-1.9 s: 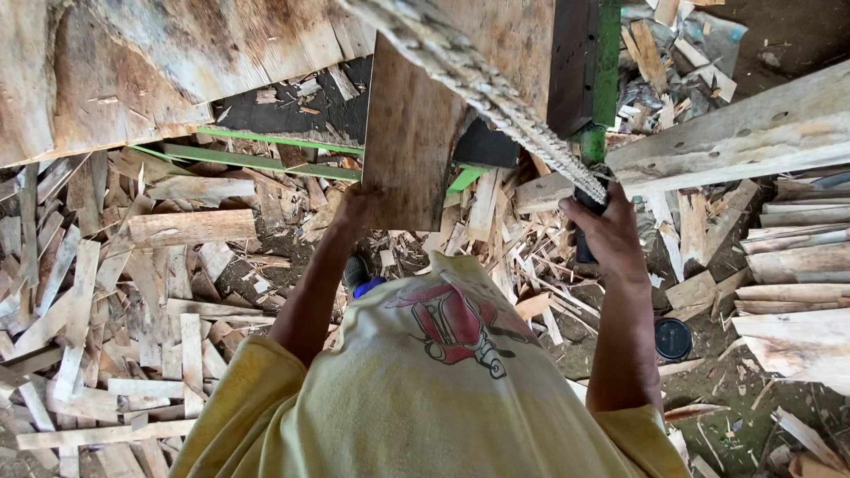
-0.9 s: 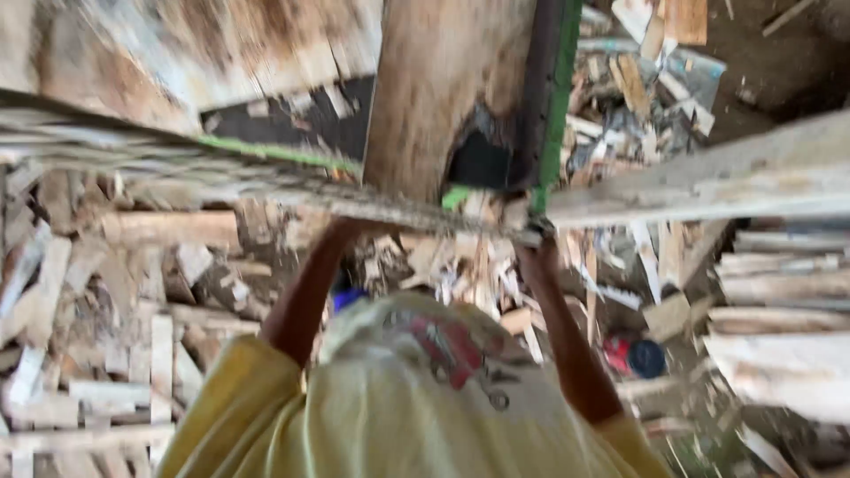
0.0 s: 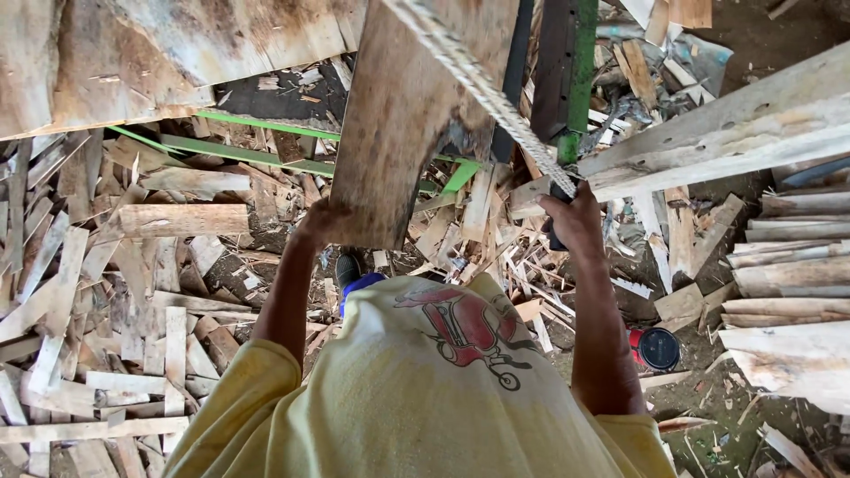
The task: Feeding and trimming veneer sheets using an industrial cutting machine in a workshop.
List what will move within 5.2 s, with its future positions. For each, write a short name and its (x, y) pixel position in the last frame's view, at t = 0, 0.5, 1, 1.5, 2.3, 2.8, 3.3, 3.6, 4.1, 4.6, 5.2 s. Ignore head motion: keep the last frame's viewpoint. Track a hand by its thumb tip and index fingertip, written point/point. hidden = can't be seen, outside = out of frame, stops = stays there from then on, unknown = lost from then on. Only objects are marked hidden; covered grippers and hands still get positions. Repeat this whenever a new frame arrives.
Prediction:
green cutter blade lever with black handle: (566, 90) (444, 104) (383, 61) (367, 22) outside outside (463, 38) (515, 11) (518, 36) (566, 32) outside
long notched veneer sheet: (414, 93) (394, 116) (290, 116) (294, 104) (262, 121) (233, 51) (292, 33) (267, 27) (269, 6) (343, 65) (296, 76)
left hand: (355, 212)/(354, 202) (314, 260)/(305, 258) (280, 227)/(291, 226) (321, 157)/(330, 151) (125, 180)/(129, 159) (90, 51)/(118, 91) (124, 13)/(133, 14) (139, 13)/(145, 13) (178, 6)/(189, 4) (221, 71)/(232, 66) (158, 63)/(168, 65)
right hand: (541, 199)/(562, 189) (555, 189)/(565, 184) (556, 188)/(570, 177) (553, 185)/(566, 175) (547, 192)/(559, 180) (543, 198)/(562, 184) (534, 211)/(551, 194) (592, 195)/(611, 194) (545, 212)/(563, 197) (641, 182)/(678, 185) (476, 162)/(485, 134)

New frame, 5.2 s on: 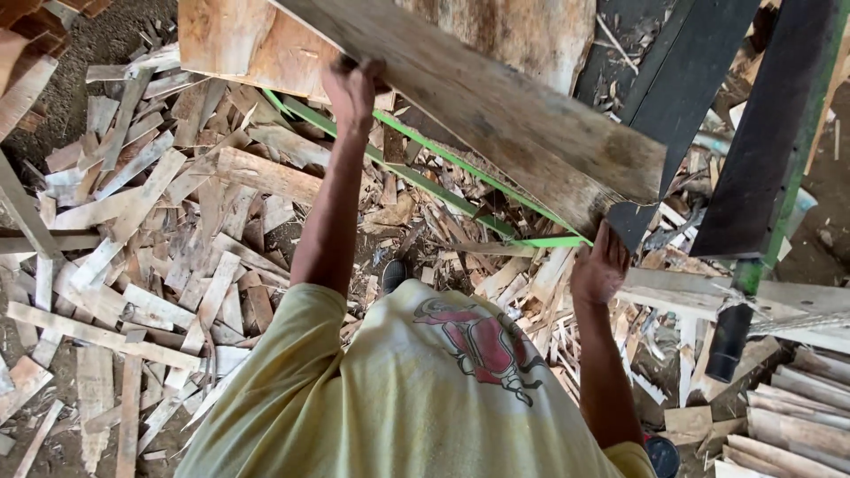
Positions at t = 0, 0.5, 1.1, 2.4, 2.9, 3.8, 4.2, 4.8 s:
green cutter blade lever with black handle: (770, 153) (770, 153) (770, 153) (735, 204) (764, 200) (718, 163) (627, 205) (627, 205)
long notched veneer sheet: (471, 106) (476, 89) (440, 107) (602, 128) (596, 137) (540, 137) (511, 85) outside
right hand: (585, 239)/(607, 219) (608, 165)/(601, 167) (513, 205)/(518, 199) (619, 309)/(646, 299) (655, 313)/(682, 306) (664, 307)/(645, 299) (522, 286)/(502, 284) (384, 171)/(374, 172)

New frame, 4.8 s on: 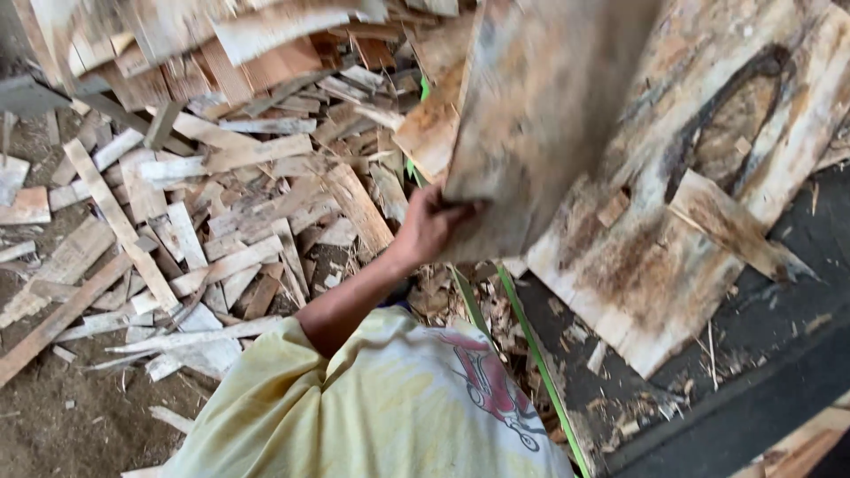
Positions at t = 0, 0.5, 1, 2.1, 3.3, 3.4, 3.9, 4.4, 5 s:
narrow veneer strip: (728, 228) (728, 228) (728, 228) (734, 189) (642, 254) (631, 265) (590, 328) (637, 427) (649, 449)
left hand: (464, 209)/(476, 198) (406, 22)/outside (498, 181)/(494, 144) (544, 155)/(527, 114) (552, 162)/(537, 120) (559, 159)/(546, 119) (536, 324)/(533, 326) (571, 447)/(579, 432) (614, 452)/(610, 431)
right hand: (526, 316)/(515, 309) (510, 327)/(507, 320) (545, 325)/(548, 321) (685, 180)/(679, 182) (600, 274)/(604, 275) (588, 289)/(592, 290) (527, 378)/(533, 370) outside outside

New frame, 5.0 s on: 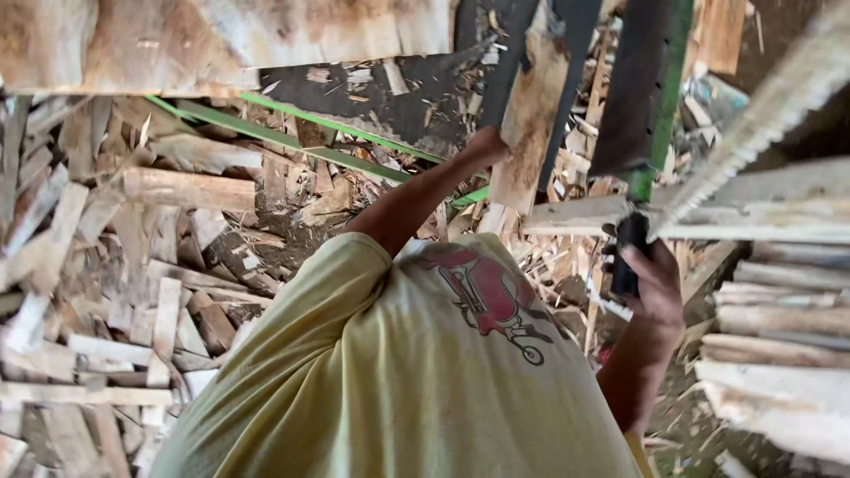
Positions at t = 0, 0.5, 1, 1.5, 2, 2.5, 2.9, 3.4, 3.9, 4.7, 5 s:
green cutter blade lever with black handle: (643, 106) (606, 118) (632, 128) (576, 141) (582, 132) (600, 126) (592, 121) (582, 123) (580, 134) (586, 131) (590, 127)
narrow veneer strip: (529, 119) (547, 94) (538, 104) (535, 104) (486, 64) (496, 71) (527, 93) (533, 99) (533, 110) (475, 99) (467, 78)
left hand: (510, 153)/(499, 142) (519, 107)/(515, 87) (519, 111)/(508, 98) (514, 105)/(509, 105) (489, 99)/(472, 50) (484, 73)/(487, 70) (502, 95)/(500, 79) (511, 97)/(509, 68) (511, 104)/(517, 73) (436, 65)/(454, 40) (418, 47)/(442, 40)
right hand: (643, 245)/(630, 226) (565, 232)/(583, 218) (611, 232)/(611, 225) (536, 249)/(560, 235) (550, 242)/(566, 219) (569, 235)/(579, 224) (562, 232)/(574, 216) (550, 233)/(565, 216) (547, 235)/(563, 223) (557, 232)/(564, 223) (579, 234)/(592, 213)

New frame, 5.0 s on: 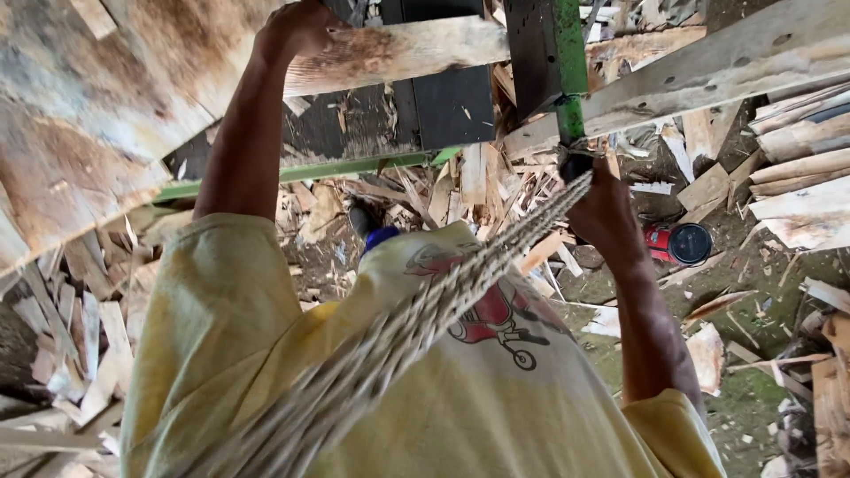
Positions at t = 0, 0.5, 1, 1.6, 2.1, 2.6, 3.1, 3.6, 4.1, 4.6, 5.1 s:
green cutter blade lever with black handle: (549, 60) (493, 71) (518, 7) outside outside outside outside outside outside stops
narrow veneer strip: (392, 53) (372, 46) hidden hidden hidden hidden hidden hidden hidden hidden hidden
large veneer sheet with knot hole: (106, 93) (106, 93) (106, 93) (106, 93) (106, 93) (106, 93) (106, 93) outside outside outside outside
left hand: (326, 38)/(348, 17) (311, 58)/(323, 35) (344, 144)/(352, 117) outside (205, 216)/(191, 217) (193, 168)/(210, 162) (211, 154)/(208, 143) (199, 158)/(210, 151) (156, 165)/(173, 161) (150, 181)/(159, 185) (176, 209)/(184, 217)
right hand: (576, 187)/(583, 159) (512, 187)/(517, 166) (532, 169)/(542, 150) (620, 140)/(631, 140) (681, 28)/(684, 10) (696, 117)/(709, 116) (700, 152)/(726, 158) (692, 157)/(735, 161) (385, 166)/(391, 143) (333, 77)/(333, 85) (302, 84)/(316, 77)

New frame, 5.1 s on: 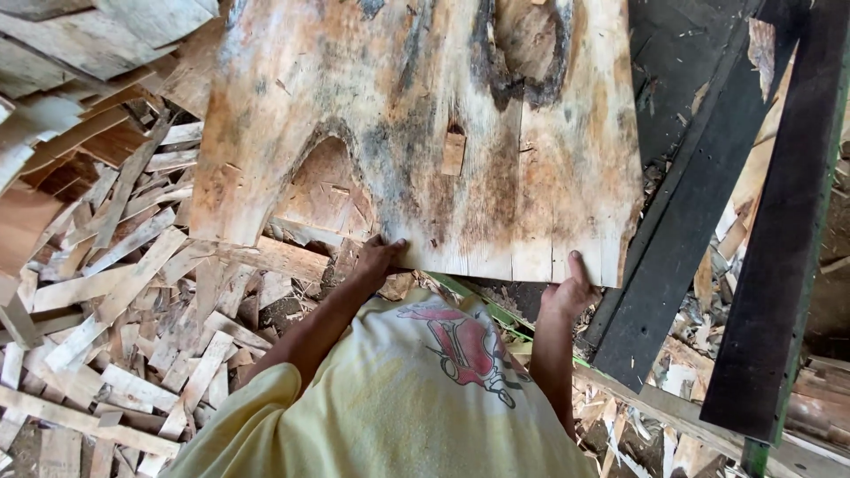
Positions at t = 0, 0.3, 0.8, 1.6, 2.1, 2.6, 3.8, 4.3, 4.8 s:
large veneer sheet with knot hole: (432, 119) (462, 136) (434, 157) (477, 123) (438, 131) (462, 86) (467, 162) (453, 184) (445, 194)
left hand: (403, 238)/(397, 244) (409, 260)/(406, 265) (400, 283)/(390, 287) (418, 224)/(418, 224) (400, 223)/(393, 217) (454, 182)/(459, 163) (416, 265)/(407, 266) (409, 261)/(405, 268) (413, 240)/(402, 247)
right hand: (576, 252)/(582, 253) (601, 270)/(613, 275) (558, 327)/(570, 312) (611, 262)/(622, 271) (542, 289)/(542, 286) (564, 267)/(553, 262) (548, 374)/(561, 360) (558, 362)/(551, 358) (521, 279)/(540, 267)

